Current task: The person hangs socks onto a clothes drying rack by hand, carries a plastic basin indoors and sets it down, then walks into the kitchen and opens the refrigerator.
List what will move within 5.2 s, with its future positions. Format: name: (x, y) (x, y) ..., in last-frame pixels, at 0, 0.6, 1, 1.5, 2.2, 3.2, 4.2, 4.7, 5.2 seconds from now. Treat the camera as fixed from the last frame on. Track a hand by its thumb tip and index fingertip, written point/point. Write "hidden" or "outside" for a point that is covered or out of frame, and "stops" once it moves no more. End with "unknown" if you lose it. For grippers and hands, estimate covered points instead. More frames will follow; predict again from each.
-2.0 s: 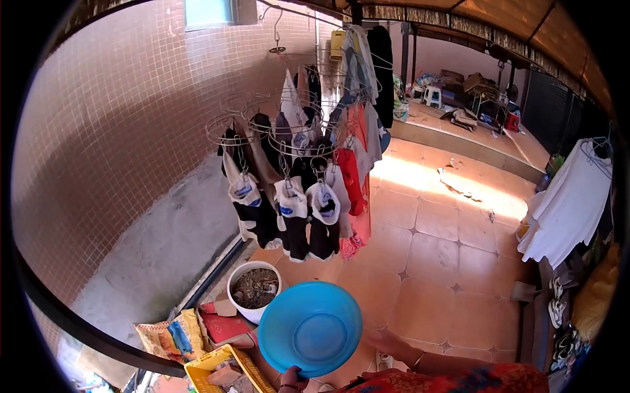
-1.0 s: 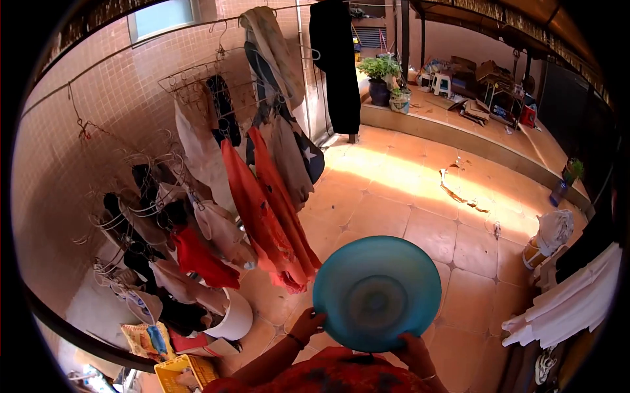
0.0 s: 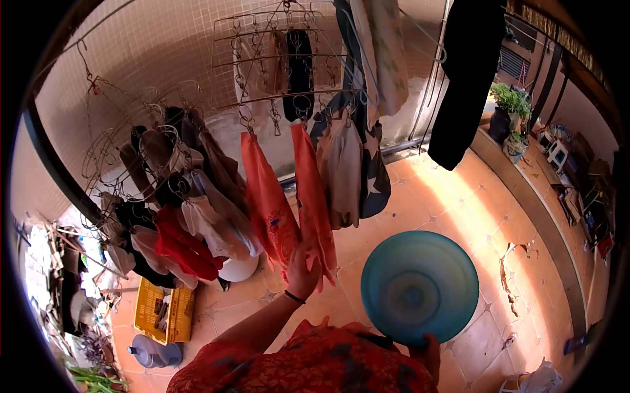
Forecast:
blue plastic basin: (419, 288) (412, 277) (411, 282) (406, 283) (399, 288) (396, 292) (399, 290) (401, 282) (399, 279)
coral patterned garment: (289, 206) (304, 202) (309, 219) (309, 213) (303, 212) (294, 216) stops
pale blue-gray garment: (228, 216) (228, 216) (228, 216) (228, 216) (228, 216) (228, 216) (232, 223) (228, 230) (235, 245)
left hand: (316, 261)/(311, 244) (309, 240)/(306, 232) (301, 245)/(301, 241) (302, 262)/(298, 255) (296, 268)/(293, 267) (267, 273)/(243, 267) (249, 263)/(237, 254) (227, 254)/(228, 248) (241, 268)/(241, 264)
right hand: (428, 335)/(422, 324) (427, 326)/(426, 321) (430, 320)/(416, 321) (426, 321)/(412, 324) (417, 328)/(402, 332) (406, 345)/(414, 334) (420, 330)/(410, 323) (422, 322)/(411, 314) (424, 316)/(413, 307)

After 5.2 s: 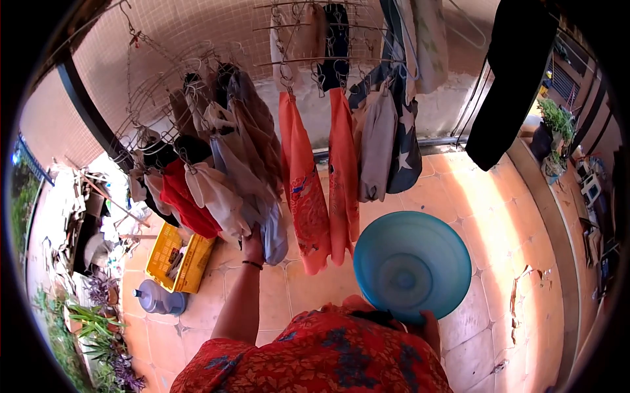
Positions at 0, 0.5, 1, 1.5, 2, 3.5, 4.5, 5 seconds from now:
blue plastic basin: (411, 267) (416, 271) (415, 270) (417, 274) (423, 282) (492, 294) (558, 245) (573, 228)
coral patterned garment: (320, 182) (320, 182) (320, 182) (320, 182) (320, 182) (330, 201) hidden hidden
pale blue-gray garment: (256, 201) (264, 215) (250, 195) (240, 194) (241, 193) hidden hidden hidden
left hand: (257, 224)/(259, 221) (272, 246)/(278, 235) (267, 206)/(259, 197) (255, 200)/(240, 199) (270, 218)/(249, 211) (345, 222)/(329, 222) (506, 230)/(501, 231) (508, 209)/(506, 210)
right hand: (426, 312)/(418, 301) (428, 315)/(418, 303) (429, 313)/(420, 302) (427, 319)/(418, 310) (429, 325)/(424, 312) (486, 327)/(481, 320) (556, 263)/(552, 262) (574, 239)/(571, 240)

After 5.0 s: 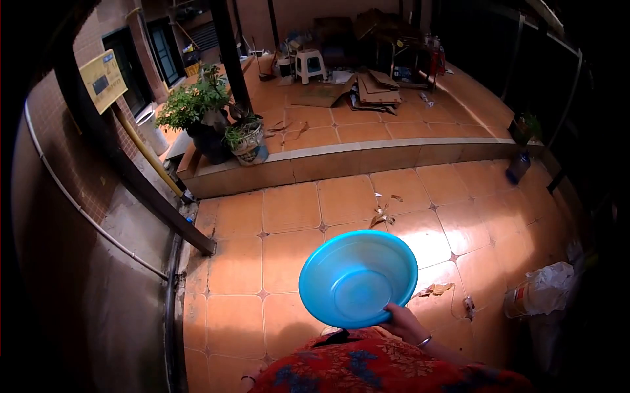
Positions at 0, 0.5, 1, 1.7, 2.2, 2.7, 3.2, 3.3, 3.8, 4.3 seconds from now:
blue plastic basin: (358, 279) (364, 179) (340, 116) (329, 75) (324, 64) (326, 42) (361, 39) (363, 41) (358, 42) (355, 43)
left hand: (266, 361)/(268, 365) (281, 256)/(282, 259) (273, 218)/(273, 220) (305, 82)/(304, 85) (306, 70)/(304, 74) (304, 45)/(305, 50) (321, 44)/(322, 48) stops
right hand: (385, 307)/(380, 307) (383, 200)/(381, 201) (354, 126)/(354, 128) (339, 78)/(339, 80) (336, 56)/(336, 61) (335, 38)/(335, 43) (363, 39)/(363, 43) (365, 41)/(365, 45) (362, 42)/(362, 45) (359, 42)/(360, 45)

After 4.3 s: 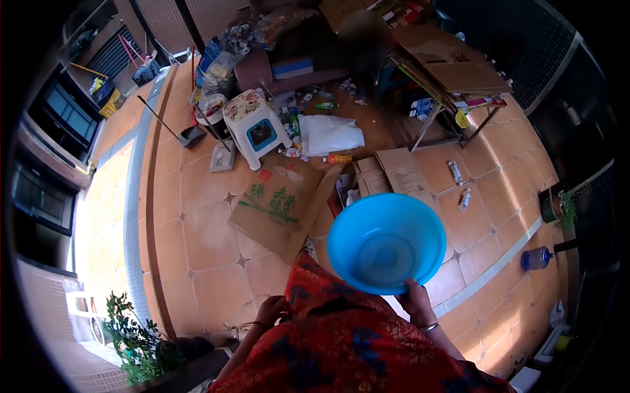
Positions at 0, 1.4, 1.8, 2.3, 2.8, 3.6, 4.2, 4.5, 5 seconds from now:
blue plastic basin: (387, 244) (246, 173) (214, 163) (189, 184) (190, 191) (193, 200) (144, 209) (113, 222) (88, 213)
left hand: (283, 298)/(286, 298) (223, 222)/(220, 220) (202, 206)/(199, 206) (175, 230)/(171, 228) (174, 237)/(171, 236) (177, 246)/(173, 244) (139, 247)/(137, 248) (113, 253)/(112, 257) (87, 236)/(87, 241)
right hand: (405, 279)/(402, 274) (292, 181)/(292, 181) (236, 151)/(238, 155) (210, 169)/(212, 177) (211, 176)/(211, 183) (213, 185)/(216, 191) (157, 192)/(161, 195) (124, 203)/(128, 205) (96, 194)/(99, 197)

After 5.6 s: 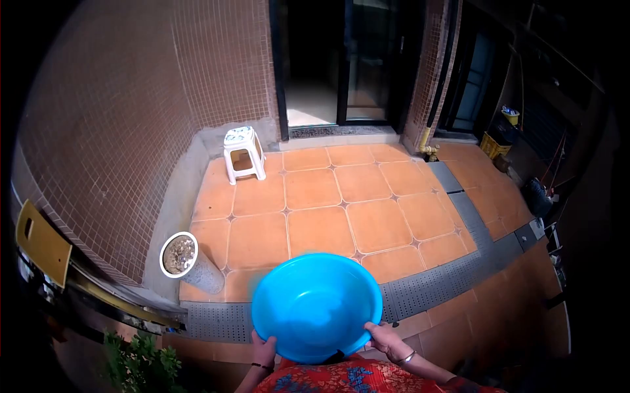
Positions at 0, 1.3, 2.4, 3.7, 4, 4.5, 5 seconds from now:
blue plastic basin: (317, 308) (326, 131) (319, 75) (320, 56) (323, 57) (321, 56) (319, 51)
left hand: (273, 337)/(262, 326) (303, 140)/(297, 143) (307, 78)/(302, 79) (309, 55)/(306, 56) (312, 55)/(310, 56) (311, 53)/(308, 54) (309, 49)/(307, 50)
right hand: (364, 324)/(362, 326) (354, 133)/(353, 142) (334, 77)/(333, 80) (339, 65)/(342, 71) (341, 65)/(342, 69) (338, 69)/(338, 70) (329, 74)/(328, 75)

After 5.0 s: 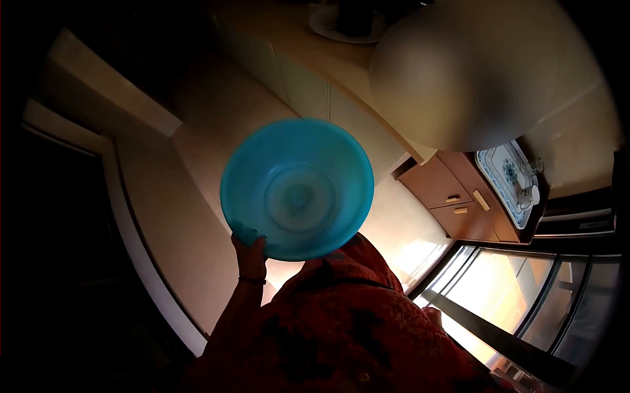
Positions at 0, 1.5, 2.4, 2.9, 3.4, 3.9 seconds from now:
blue plastic basin: (297, 190) (193, 25) (157, 19) (160, 12) (157, 9) (161, 6)
left hand: (261, 240)/(241, 224) (169, 44)/(167, 47) (145, 33)/(141, 37) (148, 23)/(146, 26) (144, 16)/(143, 18) (150, 11)/(149, 14)
right hand: (420, 310)/(418, 311) (219, 15)/(223, 14) (171, 8)/(175, 9) (172, 4)/(175, 4) outside outside

